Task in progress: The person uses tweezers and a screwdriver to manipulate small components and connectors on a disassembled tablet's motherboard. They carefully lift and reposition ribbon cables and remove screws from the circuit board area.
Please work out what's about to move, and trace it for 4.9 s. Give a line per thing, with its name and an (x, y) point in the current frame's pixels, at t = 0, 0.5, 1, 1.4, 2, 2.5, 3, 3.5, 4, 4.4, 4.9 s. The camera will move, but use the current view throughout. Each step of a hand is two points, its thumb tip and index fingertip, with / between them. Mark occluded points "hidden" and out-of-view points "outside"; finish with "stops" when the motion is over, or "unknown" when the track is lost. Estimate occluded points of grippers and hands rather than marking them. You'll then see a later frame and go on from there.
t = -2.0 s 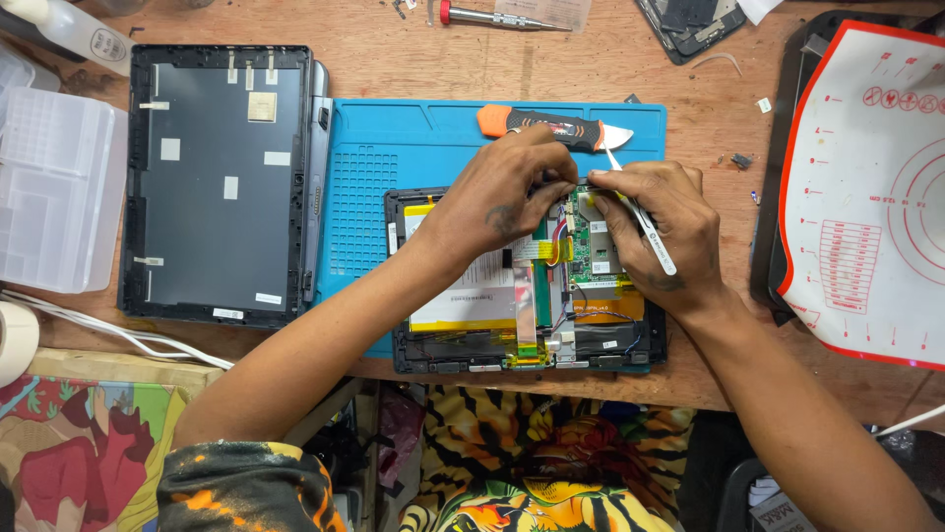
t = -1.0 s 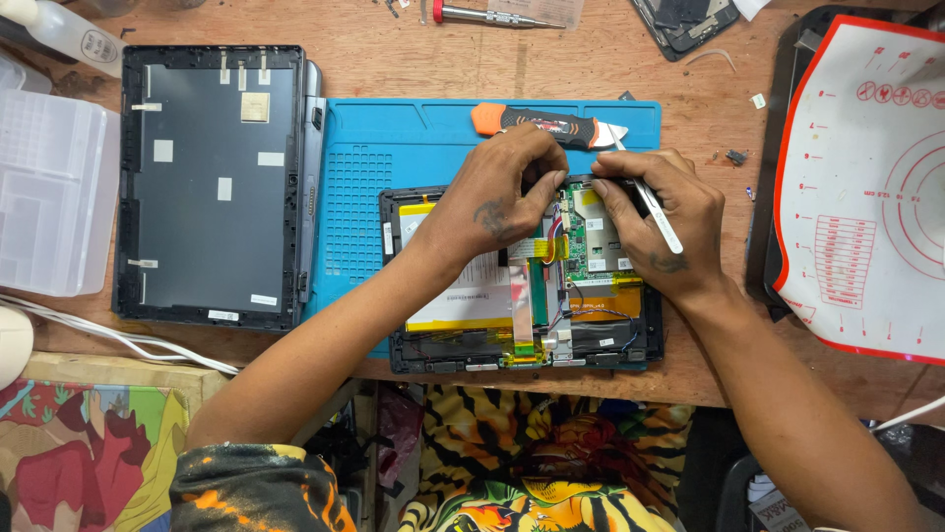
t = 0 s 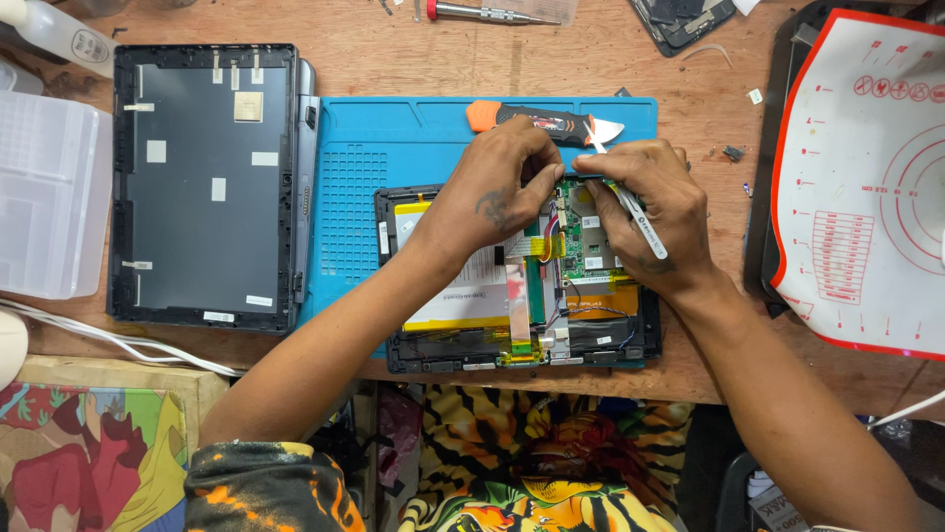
left hand: (558, 171)/(550, 173) (560, 164)/(547, 168) (552, 183)/(557, 172) (574, 195)/(564, 180) (565, 177)/(553, 181) (560, 180)/(543, 183) (557, 176)/(544, 176) stops

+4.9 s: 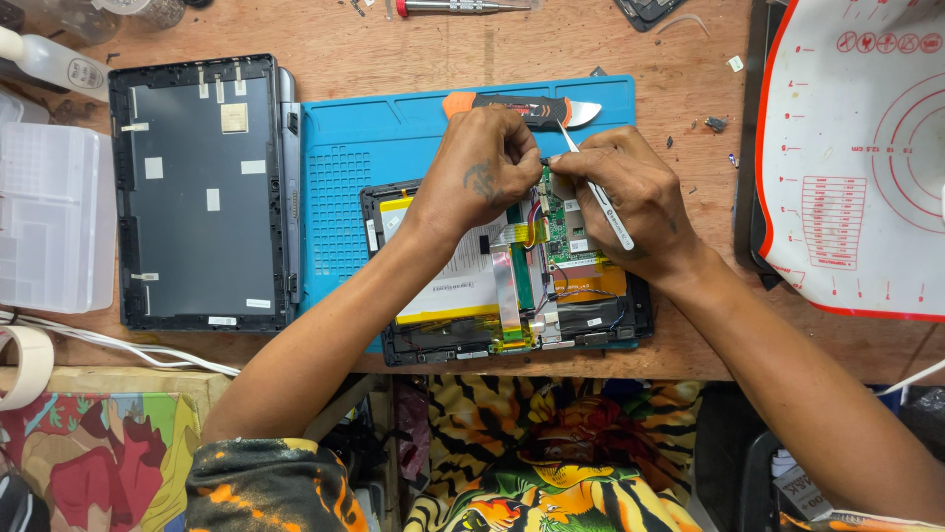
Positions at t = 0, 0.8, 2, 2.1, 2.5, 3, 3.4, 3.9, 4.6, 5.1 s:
small piece of black tape: hidden (541, 161) (537, 162) (537, 162) (542, 158) (540, 160) (539, 159) (538, 160) (529, 151) (510, 163)
left hand: (535, 156)/(523, 164) (535, 155)/(522, 160) (524, 136)/(513, 140) (520, 137)/(515, 136) (539, 149)/(523, 153) (533, 150)/(520, 154) (531, 151)/(518, 157) (528, 155)/(515, 156) (522, 144)/(513, 145) (503, 169)/(492, 166)

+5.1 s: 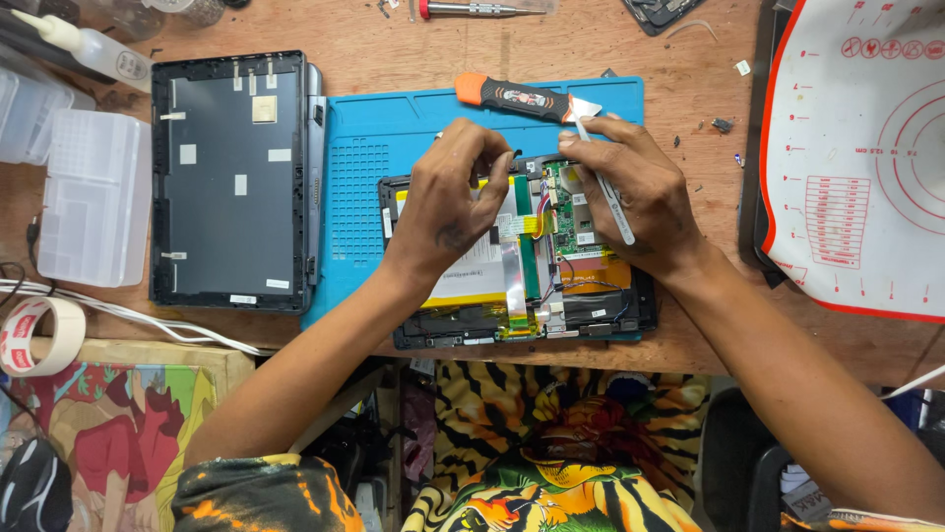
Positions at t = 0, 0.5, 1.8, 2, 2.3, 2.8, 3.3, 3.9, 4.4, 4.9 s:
silver tweezers: (605, 186) (633, 198) (639, 186) (637, 192) (637, 196) (636, 198) (635, 191) (672, 181) stops
small piece of black tape: (517, 152) (553, 201) (553, 201) (558, 202) (564, 199) (561, 208) (556, 206) (505, 197) (495, 190) (491, 191)
left hand: (511, 161)/(500, 158) (542, 203)/(540, 194) (549, 214)/(536, 202) (554, 211)/(544, 209) (556, 207)/(549, 210) (553, 208)/(549, 218) (550, 211)/(536, 219) (503, 193)/(486, 202) (491, 185)/(471, 194) (480, 169)/(461, 180)
right hand: (572, 167)/(566, 147) (597, 191)/(584, 177) (580, 201)/(591, 168) (571, 207)/(589, 171) (571, 211)/(590, 177) (572, 220)/(588, 182) (574, 216)/(590, 177) (596, 199)/(621, 166) (600, 196)/(624, 168) (604, 196)/(623, 172)

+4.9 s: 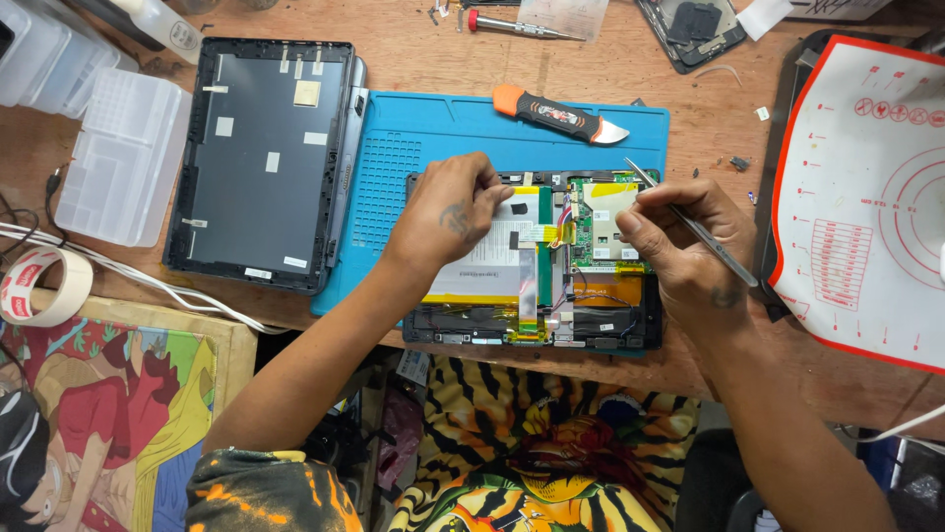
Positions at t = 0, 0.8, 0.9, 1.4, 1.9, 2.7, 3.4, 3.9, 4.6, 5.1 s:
silver tweezers: (691, 222) (701, 212) (707, 209) (720, 204) (737, 184) (686, 175) (659, 165) (657, 163) (671, 168) (669, 170)
black ribbon cable: (589, 174) (575, 167) (573, 165) (564, 158) (565, 148) (570, 157) (556, 158) stops
left hand: (511, 187)/(492, 195) (582, 180)/(572, 167) (580, 185)/(570, 173) (576, 178)/(567, 175) (580, 184)/(565, 167) (586, 197)/(585, 182) stops
right hand: (626, 223)/(646, 204) (643, 202)/(662, 191) (650, 195)/(668, 190) (664, 190)/(682, 187) (745, 168)/(706, 142) (646, 200)/(647, 170) (638, 205)/(624, 172) (629, 199)/(625, 169) (639, 197)/(641, 177) (642, 202)/(637, 176)

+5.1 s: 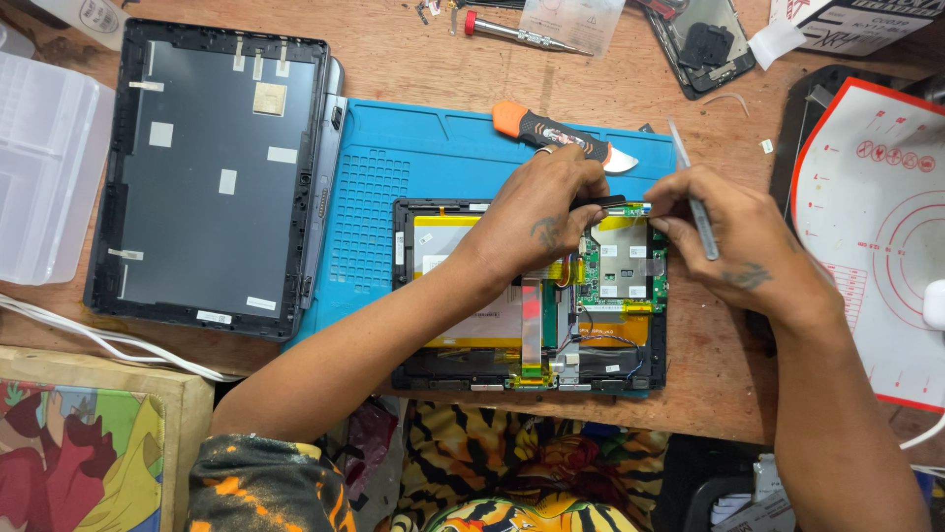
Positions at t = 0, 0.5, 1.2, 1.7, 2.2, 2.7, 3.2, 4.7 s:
silver tweezers: (694, 192) (750, 193) (739, 198) (741, 211) (725, 220) (718, 210) (718, 209) (710, 205)
right hand: (661, 224)/(657, 196) (723, 274)/(720, 151) (734, 210)/(724, 200) (727, 220)/(727, 193) (714, 231)/(719, 208) (703, 220)/(714, 206) (695, 223)/(708, 203) (691, 207)/(704, 206)

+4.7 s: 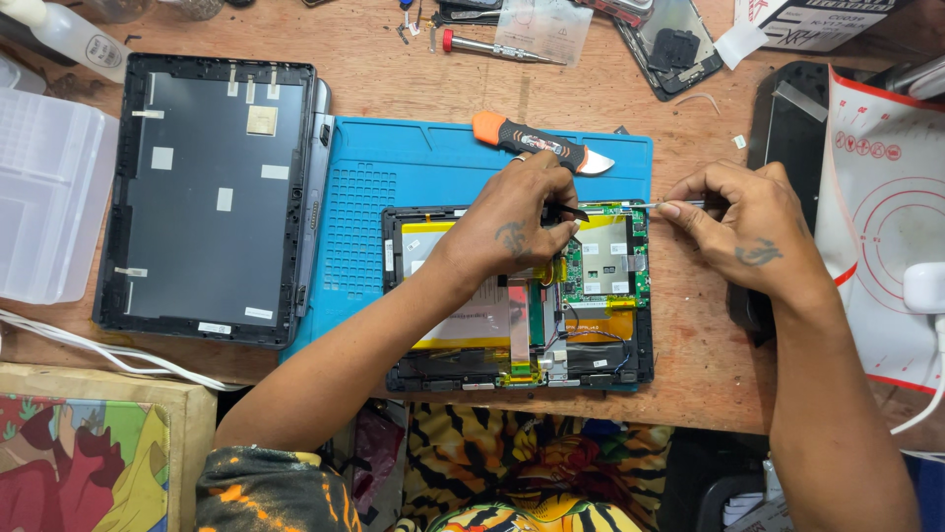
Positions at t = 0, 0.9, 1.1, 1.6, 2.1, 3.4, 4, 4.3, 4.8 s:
black ribbon cable: (571, 211) (572, 211) (572, 210) (572, 211) (571, 211) (551, 197) (532, 210) stops
left hand: (574, 229)/(564, 215) (573, 227)/(564, 215) (573, 228)/(564, 216) (574, 228)/(564, 216) (574, 228)/(563, 214) (561, 203)/(576, 191) (553, 217)/(548, 207) (552, 224)/(548, 214) (551, 220)/(538, 210)
right hand: (664, 207)/(677, 205) (660, 209)/(677, 203) (659, 209)/(675, 205) (660, 207)/(676, 201) (665, 210)/(681, 199) (629, 213)/(647, 192) (647, 197)/(658, 186) stops

